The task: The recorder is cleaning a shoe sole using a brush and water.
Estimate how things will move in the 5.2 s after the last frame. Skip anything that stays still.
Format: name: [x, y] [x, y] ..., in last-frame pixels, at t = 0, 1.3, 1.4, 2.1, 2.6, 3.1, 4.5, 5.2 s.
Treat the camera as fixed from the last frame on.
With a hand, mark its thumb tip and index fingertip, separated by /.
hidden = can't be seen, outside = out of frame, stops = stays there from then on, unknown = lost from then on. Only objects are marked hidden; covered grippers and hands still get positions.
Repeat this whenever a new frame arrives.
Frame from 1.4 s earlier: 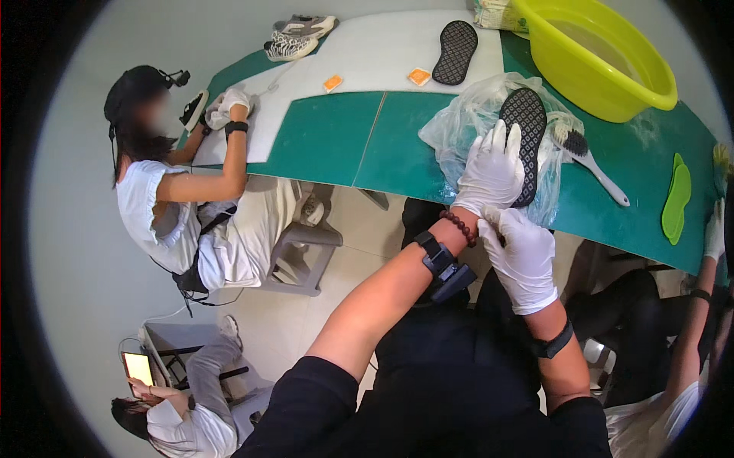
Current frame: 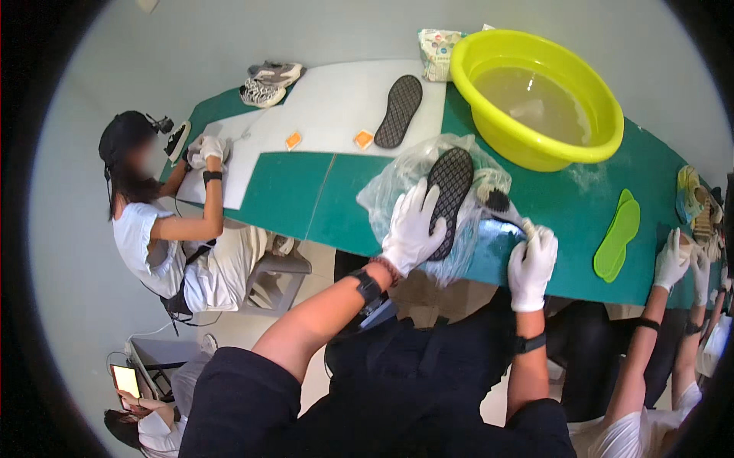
white shoe brush with dark bristles: [513, 216] [530, 206] [529, 206] [551, 121] [546, 126] [554, 94] [551, 76] [521, 91]
right hand: [528, 242]/[528, 219] [535, 228]/[540, 214] [535, 226]/[541, 213] [550, 121]/[552, 116] [550, 119]/[556, 121] [567, 97]/[559, 107] [553, 103]/[563, 114] [543, 114]/[548, 114]

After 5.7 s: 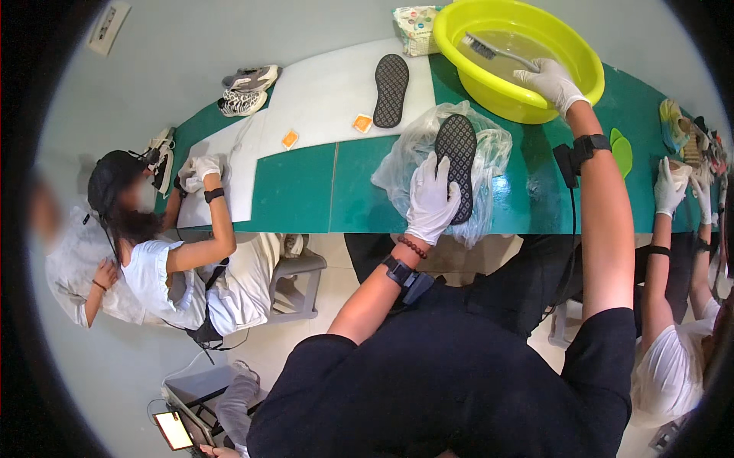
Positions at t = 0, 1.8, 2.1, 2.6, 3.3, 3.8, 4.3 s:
white shoe brush with dark bristles: [498, 52] [456, 162] [455, 152] [449, 161] [448, 161] [475, 125] [463, 140]
left hand: [451, 185]/[445, 158] [454, 208]/[458, 200] stops
right hand: [515, 68]/[526, 73] [468, 173]/[459, 156] [463, 162]/[461, 151] [461, 160]/[461, 155] [461, 161]/[465, 159] [475, 135]/[479, 137] [471, 146]/[477, 150]

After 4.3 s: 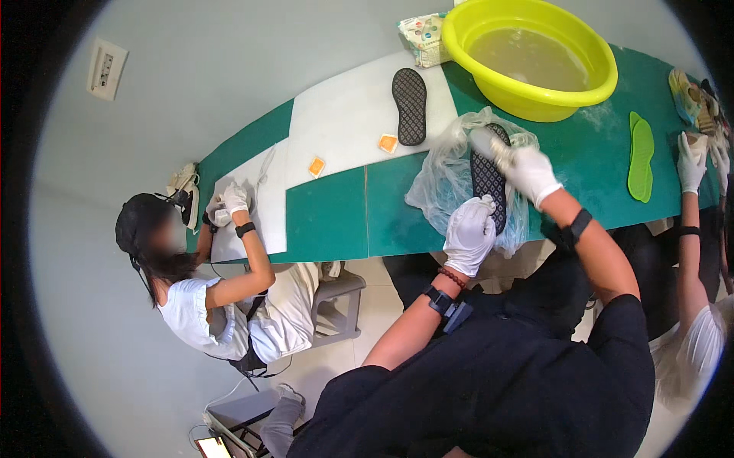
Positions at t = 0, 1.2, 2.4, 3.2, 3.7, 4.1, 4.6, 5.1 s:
white shoe brush with dark bristles: [490, 148] [505, 176] [491, 215] [497, 183] [526, 190] [520, 200] [460, 211] [498, 193]
left hand: [487, 219]/[492, 207] [483, 240]/[491, 228] [492, 249]/[487, 235] [490, 243]/[489, 233] [493, 216]/[472, 172] [448, 220]/[454, 192] [450, 233]/[447, 215] [444, 233]/[448, 222]
right hand: [499, 153]/[505, 155] [521, 203]/[510, 180] [477, 268]/[460, 261] [490, 225]/[483, 223] [512, 248]/[521, 246] [501, 260]/[506, 254] [440, 279]/[445, 261] [461, 241]/[476, 243]

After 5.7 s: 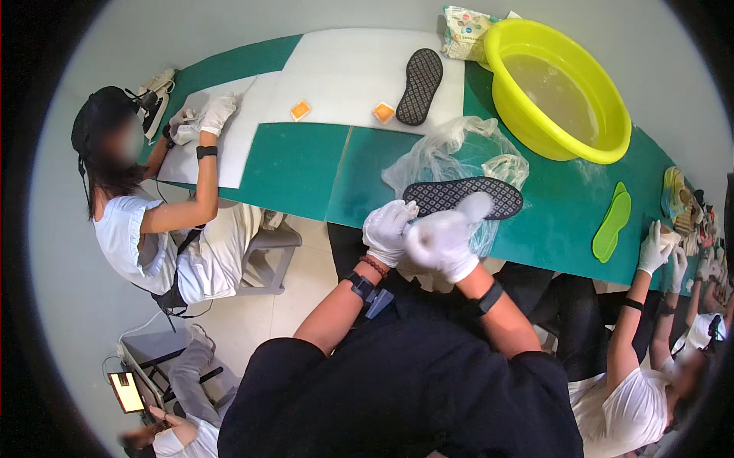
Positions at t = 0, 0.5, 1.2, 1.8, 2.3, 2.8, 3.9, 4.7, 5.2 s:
white shoe brush with dark bristles: [468, 213] [468, 218] [442, 215] [483, 203] [472, 212] [480, 205] [473, 196] [493, 200] [489, 205]
right hand: [413, 234]/[424, 245] [420, 223]/[430, 238] [401, 229]/[410, 241] [434, 199]/[438, 215] [431, 211]/[435, 227] [421, 195]/[423, 211] [425, 177]/[422, 199] [446, 173]/[438, 192] [434, 194]/[437, 213]

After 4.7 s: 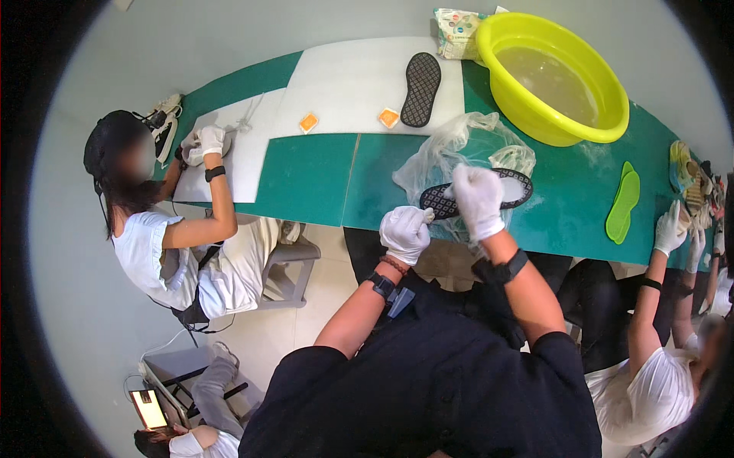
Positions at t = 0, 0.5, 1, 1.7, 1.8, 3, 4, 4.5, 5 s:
white shoe brush with dark bristles: [502, 190] [499, 195] [499, 197] [511, 185] [495, 193] [437, 207] [506, 188] [478, 216] [453, 210]
left hand: [420, 219]/[423, 220] [421, 219]/[423, 221] [420, 221]/[422, 221] [426, 218]/[426, 220] [428, 219]/[426, 222] [408, 213]/[404, 209] [424, 220]/[424, 223] [422, 223]/[429, 208] [413, 229]/[412, 209]
right hand: [454, 168]/[448, 187] [444, 190]/[448, 208] [456, 180]/[452, 201] [449, 182]/[452, 203] [440, 190]/[445, 210] [377, 219]/[387, 235] [456, 173]/[451, 191] [421, 225]/[428, 242] [391, 228]/[403, 236]

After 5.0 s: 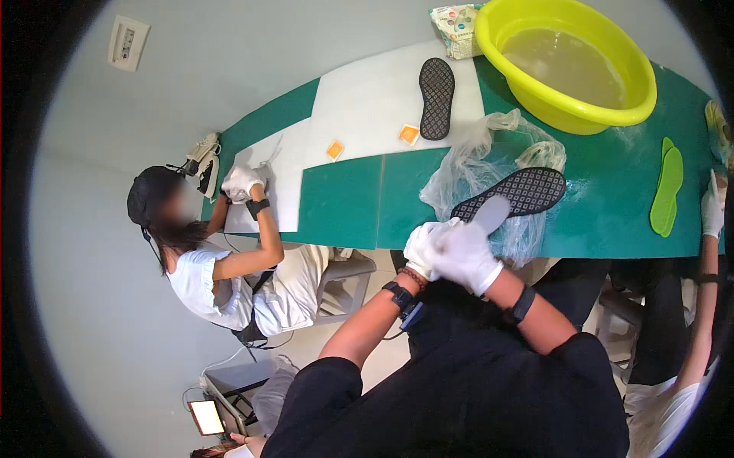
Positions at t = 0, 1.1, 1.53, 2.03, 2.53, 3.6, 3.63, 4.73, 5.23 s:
white shoe brush with dark bristles: [486, 221] [462, 223] [467, 232] [488, 208] [505, 207] [496, 215] [508, 205] [476, 222] [501, 207]
black patterned insole: [508, 197] [506, 197] [496, 195] [503, 192] [501, 189] [497, 186] [500, 187] stops
left hand: [452, 242]/[449, 223] [444, 239]/[443, 233] [442, 239]/[440, 232] [451, 236]/[446, 227] [443, 238]/[449, 232] [433, 229]/[438, 224] [435, 230]/[442, 225] [446, 236]/[447, 230] [444, 241]/[445, 234]
right hand: [424, 246]/[439, 253] [420, 276]/[430, 272] [410, 269]/[423, 268] [425, 230]/[435, 234] [450, 224]/[458, 227] [438, 232]/[450, 240] [451, 215]/[462, 225] [423, 237]/[432, 244] [439, 216]/[444, 225]

